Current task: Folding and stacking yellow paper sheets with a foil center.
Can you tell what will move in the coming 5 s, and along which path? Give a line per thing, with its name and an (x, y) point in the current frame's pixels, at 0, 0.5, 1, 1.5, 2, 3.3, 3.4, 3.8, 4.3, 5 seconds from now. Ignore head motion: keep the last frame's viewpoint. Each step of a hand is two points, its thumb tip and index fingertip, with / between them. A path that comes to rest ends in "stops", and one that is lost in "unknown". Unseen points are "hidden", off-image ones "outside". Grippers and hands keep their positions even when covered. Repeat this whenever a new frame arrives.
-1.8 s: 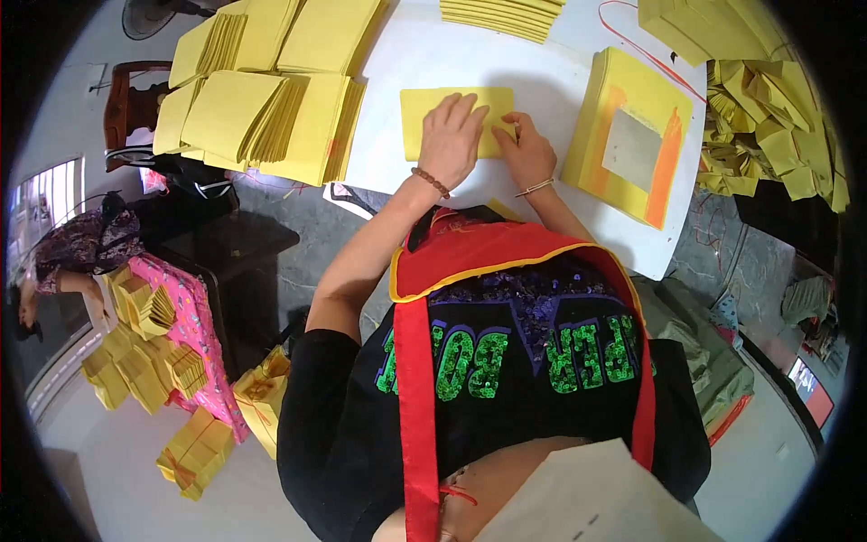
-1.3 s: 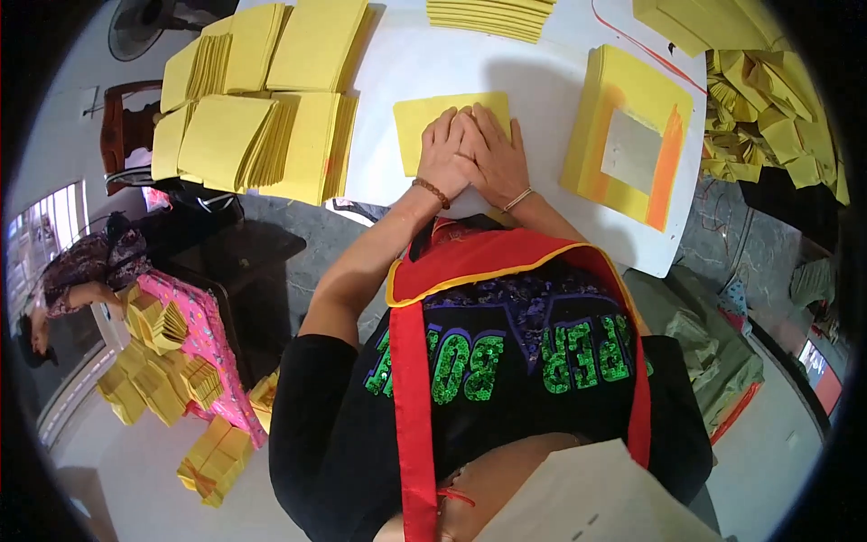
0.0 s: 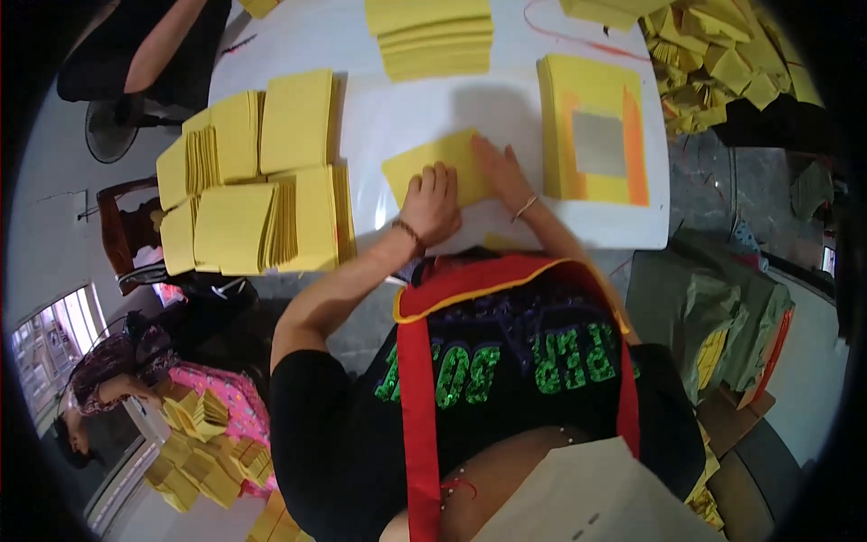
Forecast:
folded yellow paper bundle: (436, 172) (435, 150) (427, 13) (436, 16) stops
stack of folded yellow papers: (431, 30) (431, 30) (431, 30) (431, 30) (431, 30) (463, 42) stops
left hand: (457, 210)/(453, 171) (419, 170)/(424, 146) (408, 22)/(427, 1) (430, 40)/(442, 15) (435, 42)/(447, 18) (433, 41)/(465, 26) (433, 42)/(466, 29) (440, 56)/(472, 42) (427, 47)/(467, 38) (426, 54)/(462, 48)
right hand: (478, 170)/(473, 146) (500, 143)/(491, 127) (494, 61)/(499, 46) (478, 56)/(484, 38) (476, 77)/(487, 61) (459, 80)/(474, 59) (458, 81)/(474, 57) (454, 77)/(471, 52) (443, 90)/(468, 72) (430, 82)/(462, 67)

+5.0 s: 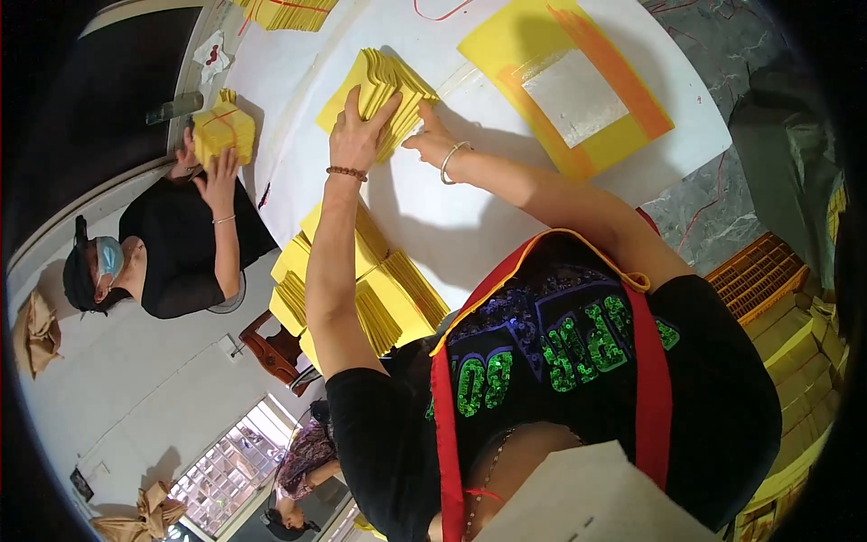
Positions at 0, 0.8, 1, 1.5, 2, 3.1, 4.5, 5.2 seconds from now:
folded yellow paper bundle: (347, 89) (350, 92) (327, 96) (435, 192) (438, 196) (438, 196) (438, 196) (378, 106)
stack of folded yellow papers: (389, 100) (382, 112) (383, 106) (379, 98) (389, 95) (351, 48) (333, 63) (333, 59)
left hand: (380, 122)/(397, 96) (374, 113)/(362, 87) (337, 128)/(321, 101) (460, 201)/(446, 178) (372, 131)/(362, 140) (332, 73)/(321, 79) (466, 229)/(458, 195) (396, 115)/(384, 98)
right hand: (402, 143)/(421, 100) (427, 113)/(404, 77) (433, 108)/(411, 77) (410, 77)/(416, 73) (409, 86)/(410, 54) (368, 36)/(373, 14) (326, 42)/(319, 32) (647, 8)/outside

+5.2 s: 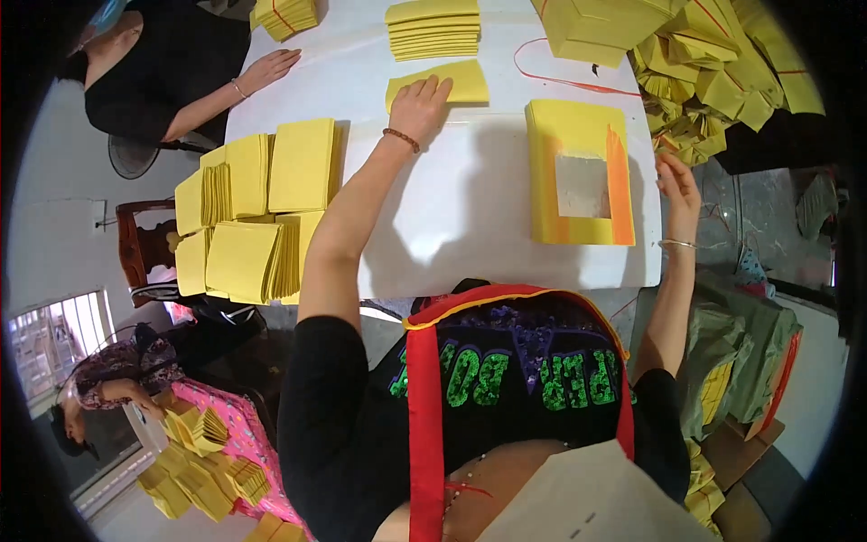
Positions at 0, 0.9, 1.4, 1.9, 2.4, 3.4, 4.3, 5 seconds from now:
left hand: (439, 105)/(446, 86) (444, 131)/(444, 102) (452, 122)/(450, 102) (439, 111)/(436, 94) (529, 159)/(519, 139) (567, 231)/(572, 208) (558, 205)/(555, 208) (570, 219)/(583, 212)
right hand: (669, 168)/(668, 156) (445, 104)/(454, 84) (454, 89)/(456, 69) (649, 176)/(635, 165) (629, 185)/(605, 172) (626, 203)/(607, 198) (607, 221)/(611, 188) (615, 209)/(612, 188)

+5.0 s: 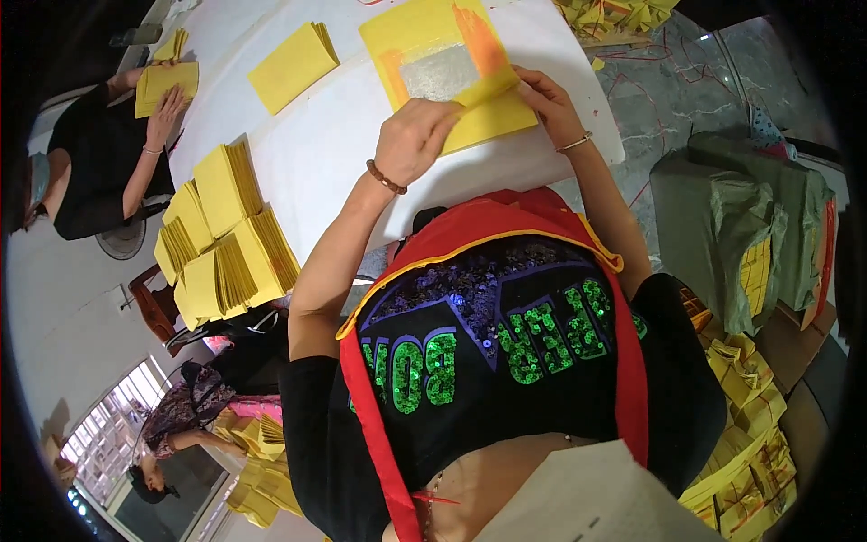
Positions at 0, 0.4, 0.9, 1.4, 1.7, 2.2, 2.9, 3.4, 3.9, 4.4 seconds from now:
bundle of yellow foil sheets: (450, 84) (452, 81) (456, 81) (455, 82) (454, 78) (452, 93) (444, 97) (434, 64) (431, 59) (438, 69)
left hand: (449, 125)/(462, 111) (470, 150)/(477, 107) (451, 132)/(461, 104) (466, 149)/(470, 110) (446, 125)/(452, 107) (442, 151)/(418, 94) (412, 140)/(428, 124) (407, 98)/(388, 78) (437, 74)/(419, 33) (469, 94)/(453, 52)
right hand: (520, 90)/(508, 69) (541, 90)/(526, 69) (538, 91)/(521, 75) (536, 92)/(519, 77) (528, 95)/(522, 68) (498, 91)/(479, 68) (525, 124)/(502, 111) (495, 69)/(507, 45) (493, 67)/(502, 56) (478, 90)/(465, 54)

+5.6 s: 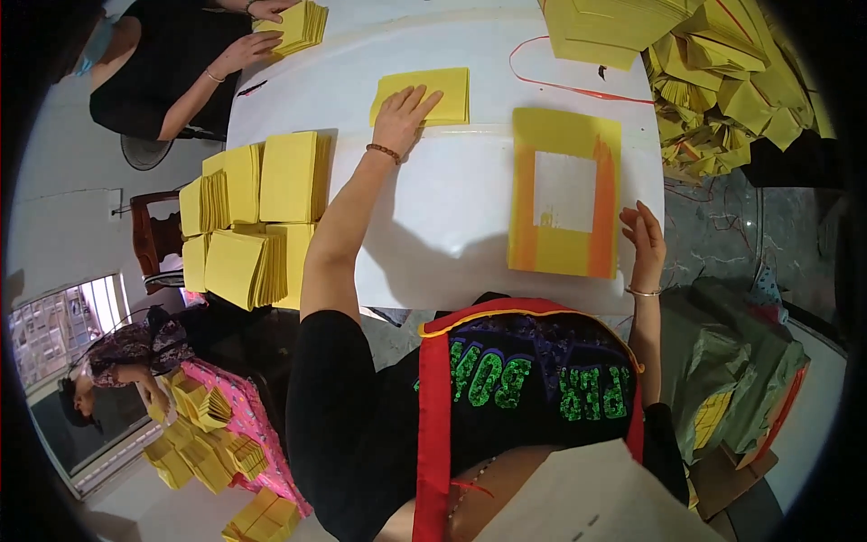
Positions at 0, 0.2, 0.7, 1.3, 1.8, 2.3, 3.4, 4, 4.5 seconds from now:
left hand: (417, 115)/(439, 91) (429, 123)/(445, 94) (450, 126)/(442, 92) (483, 134)/(481, 101) (555, 260)/(565, 239) (552, 231)/(547, 229) (564, 264)/(586, 238) (554, 273)/(584, 245) (559, 249)/(584, 235)
right hand: (642, 220)/(638, 202) (638, 222)/(634, 205) (615, 236)/(624, 206) (609, 240)/(605, 224) (614, 231)/(602, 221) (619, 228)/(604, 216) (609, 238)/(605, 216) (620, 229)/(609, 211) (643, 229)/(611, 212)

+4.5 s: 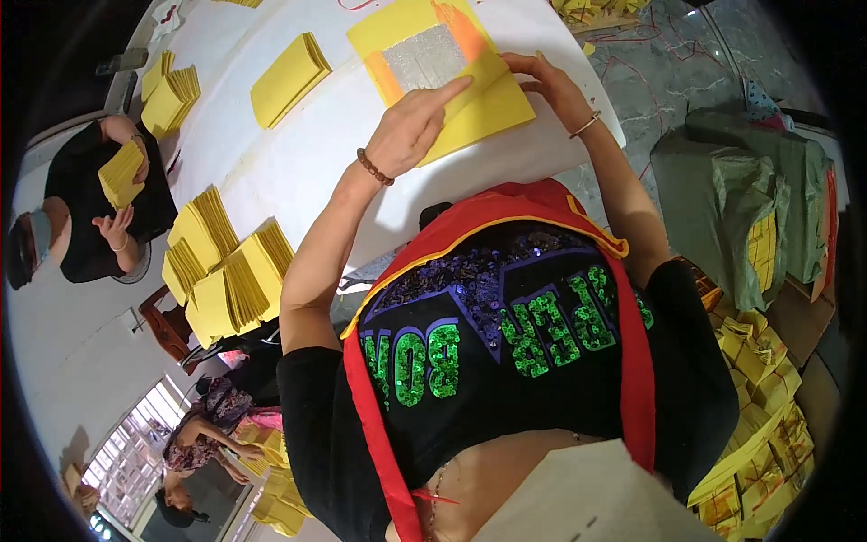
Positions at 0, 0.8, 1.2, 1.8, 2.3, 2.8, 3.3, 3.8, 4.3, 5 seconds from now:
bundle of yellow foil sheets: (442, 76) (439, 76) (439, 76) (451, 86) (452, 105) (440, 71) stops
left hand: (451, 123)/(467, 95) (460, 139)/(477, 110) (451, 125)/(468, 99) (426, 151)/(406, 80) (395, 142)/(419, 120) (399, 94)/(401, 92) (400, 86)/(391, 92) (456, 78)/(449, 40) (449, 87)/(437, 48) (459, 88)/(454, 57)
right hand: (536, 56)/(498, 62) (545, 51)/(500, 56) (544, 51)/(499, 56) (502, 88)/(492, 74) (526, 107)/(506, 98) (485, 60)/(492, 55) (480, 46)/(494, 48) (479, 46)/(494, 50) (459, 87)/(448, 45) (497, 20)/outside

